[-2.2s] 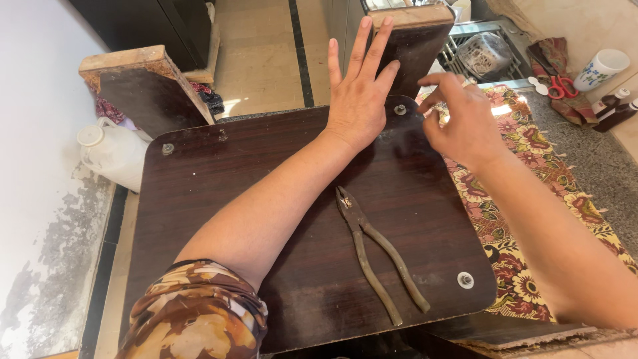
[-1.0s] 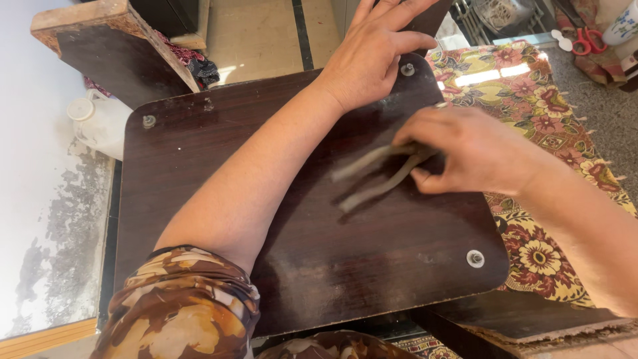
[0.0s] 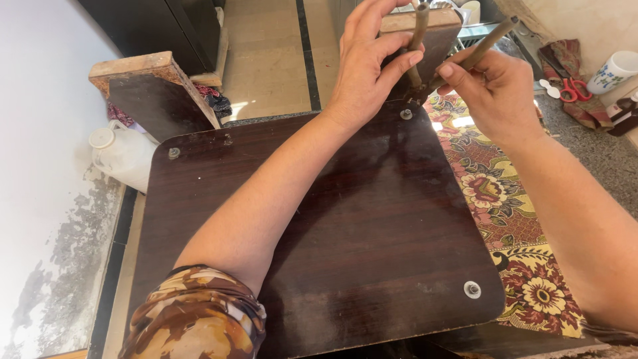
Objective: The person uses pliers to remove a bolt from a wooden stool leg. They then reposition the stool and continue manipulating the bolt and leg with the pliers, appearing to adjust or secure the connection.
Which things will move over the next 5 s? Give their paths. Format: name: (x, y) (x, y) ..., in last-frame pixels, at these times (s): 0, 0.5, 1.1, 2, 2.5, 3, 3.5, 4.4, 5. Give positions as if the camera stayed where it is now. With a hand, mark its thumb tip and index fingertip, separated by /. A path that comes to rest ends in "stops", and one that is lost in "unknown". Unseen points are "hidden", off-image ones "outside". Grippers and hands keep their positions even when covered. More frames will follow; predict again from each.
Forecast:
metal pliers with olive-brown handles: (431, 70) (427, 71) (431, 67) (427, 62) (424, 62) (434, 48) (430, 59) (434, 58) (436, 45)
left hand: (421, 58)/(417, 47) (416, 61)/(416, 53) (425, 54)/(420, 44) (458, 71)/(417, 35) (448, 80)/(425, 38) (448, 66)/(426, 30) (446, 71)/(430, 40) (451, 87)/(425, 28) (452, 75)/(441, 34)
right hand: (445, 68)/(444, 66) (437, 74)/(439, 70) (438, 71)/(438, 68) (460, 76)/outside (445, 69)/outside (435, 49)/outside (429, 32)/outside (436, 29)/outside (425, 38)/outside

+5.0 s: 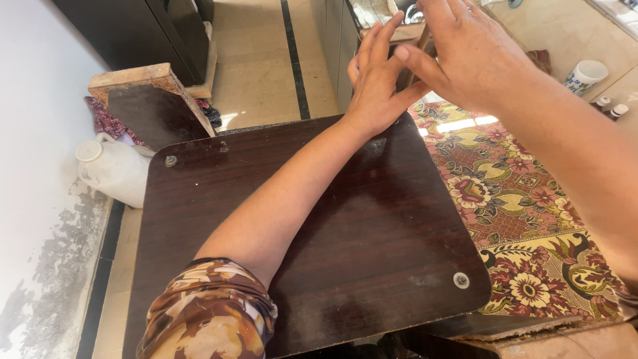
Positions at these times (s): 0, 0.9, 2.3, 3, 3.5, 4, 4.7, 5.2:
metal pliers with olive-brown handles: (416, 60) (417, 75) (421, 66) (419, 71) (415, 74) (420, 77) (413, 76) (411, 79)
left hand: (432, 87)/(421, 50) (442, 87)/(387, 41) (444, 81)/(413, 37) (418, 85)/(418, 72) (446, 84)/(418, 72) (443, 86)/(410, 79) (397, 60)/(396, 62) (400, 66)/(397, 55)
right hand: (405, 53)/outside (454, 52)/outside (426, 36)/outside (408, 70)/outside (400, 58)/(450, 0) (406, 50)/(428, 7) (451, 44)/(460, 37) (448, 45)/(457, 7)

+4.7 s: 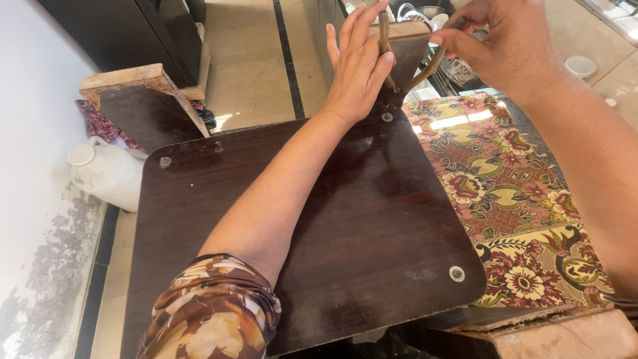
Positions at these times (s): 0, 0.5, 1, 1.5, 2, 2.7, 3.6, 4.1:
left hand: (387, 57)/(387, 59) (390, 62)/(388, 52) (398, 64)/(393, 56) (430, 99)/(392, 46) (428, 92)/(397, 70) (424, 101)/(416, 64) (433, 89)/(419, 32) (426, 93)/(392, 37)
right hand: (440, 40)/(449, 33) (437, 41)/(445, 3) (441, 41)/(443, 38) (437, 43)/(445, 35) (405, 42)/(397, 13) (405, 63)/(427, 16) (386, 67)/(399, 2) (377, 40)/outside

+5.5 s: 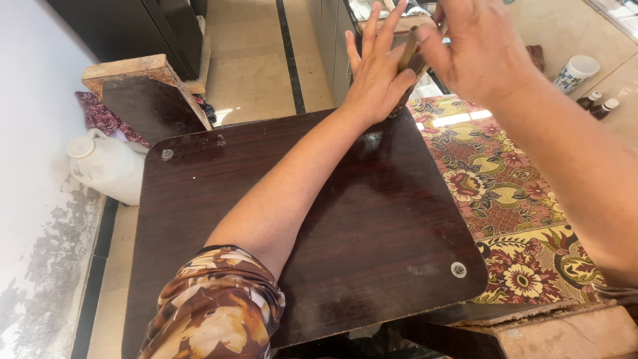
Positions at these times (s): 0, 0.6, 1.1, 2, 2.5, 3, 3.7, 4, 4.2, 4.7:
left hand: (410, 75)/(423, 48) (396, 67)/(408, 40) (394, 67)/(385, 40) (429, 78)/(388, 46) (435, 83)/(414, 50) (423, 89)/(416, 69) (433, 85)/(393, 30) (426, 92)/(401, 35) (430, 87)/(389, 17) (418, 89)/(412, 43)
right hand: (428, 32)/(439, 6) (463, 16)/(465, 13) (455, 19)/(457, 10) (432, 40)/(447, 14) (412, 20)/(418, 9) unknown

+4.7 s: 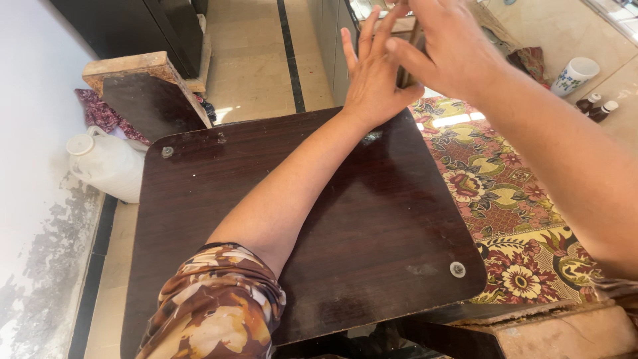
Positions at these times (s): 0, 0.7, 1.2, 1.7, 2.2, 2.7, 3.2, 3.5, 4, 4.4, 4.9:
left hand: (421, 90)/(415, 43) (430, 82)/(423, 65) (429, 86)/(401, 83) (440, 91)/(419, 47) (429, 96)/(413, 26) (425, 94)/(420, 55) (433, 77)/(424, 51) (429, 85)/(409, 69) (425, 93)/(402, 68) (431, 94)/(407, 55) (423, 92)/(424, 63)

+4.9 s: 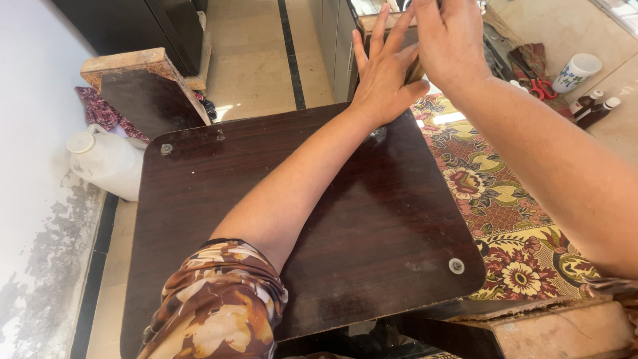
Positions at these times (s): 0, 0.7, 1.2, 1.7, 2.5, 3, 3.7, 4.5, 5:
left hand: (423, 89)/(424, 59) (426, 84)/(408, 44) (437, 82)/(402, 36) (423, 90)/(404, 49) (394, 61)/(391, 57) (394, 61)/(393, 56) (424, 91)/(397, 50) (411, 78)/(409, 65) (439, 84)/(408, 45)
right hand: outside/(422, 1) (408, 13)/outside (406, 16)/(446, 4) (402, 36)/(392, 5) (421, 46)/outside (413, 44)/outside unknown

